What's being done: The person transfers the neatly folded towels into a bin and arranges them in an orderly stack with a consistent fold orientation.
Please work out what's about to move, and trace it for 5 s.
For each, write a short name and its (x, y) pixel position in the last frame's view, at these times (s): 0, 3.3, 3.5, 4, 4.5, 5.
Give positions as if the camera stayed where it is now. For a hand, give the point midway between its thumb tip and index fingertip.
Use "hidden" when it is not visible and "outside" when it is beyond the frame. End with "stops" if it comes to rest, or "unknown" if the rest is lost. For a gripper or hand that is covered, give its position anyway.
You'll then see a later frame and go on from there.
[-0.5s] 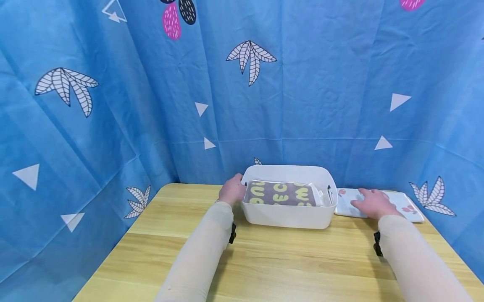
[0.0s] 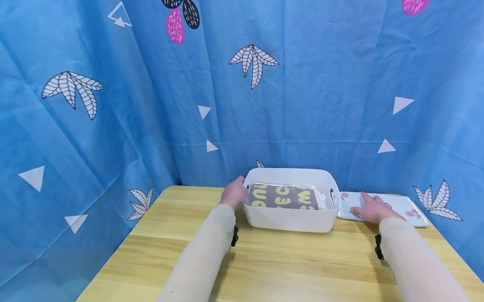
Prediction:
folded pale blue towel with pink flowers: (381, 209) hidden (394, 258) (387, 261) (372, 263) (337, 260)

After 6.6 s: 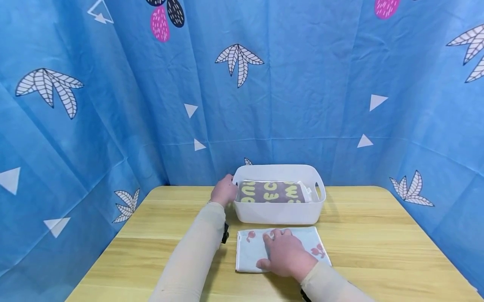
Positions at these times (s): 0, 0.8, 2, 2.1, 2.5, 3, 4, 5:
left hand: (231, 183) (232, 185) (237, 233) (236, 233) (233, 238) (236, 252) (238, 255) (237, 248)
right hand: (257, 250) (276, 241) (313, 235) (314, 235) (316, 239) (317, 247) (316, 250) (316, 243)

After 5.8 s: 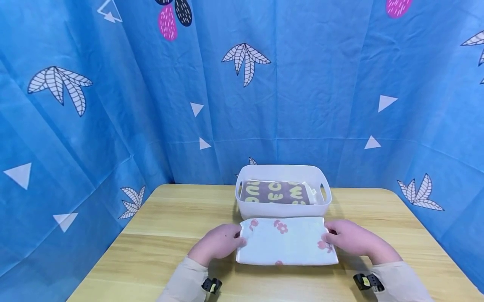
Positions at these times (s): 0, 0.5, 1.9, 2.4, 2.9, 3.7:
folded pale blue towel with pink flowers: (285, 242) (282, 236) (285, 213) (282, 195) (281, 183) (281, 183)
left hand: (240, 242) (237, 234) (240, 212) (237, 196) (239, 185) (243, 184)
right hand: (322, 239) (322, 234) (326, 214) (322, 196) (318, 185) (315, 183)

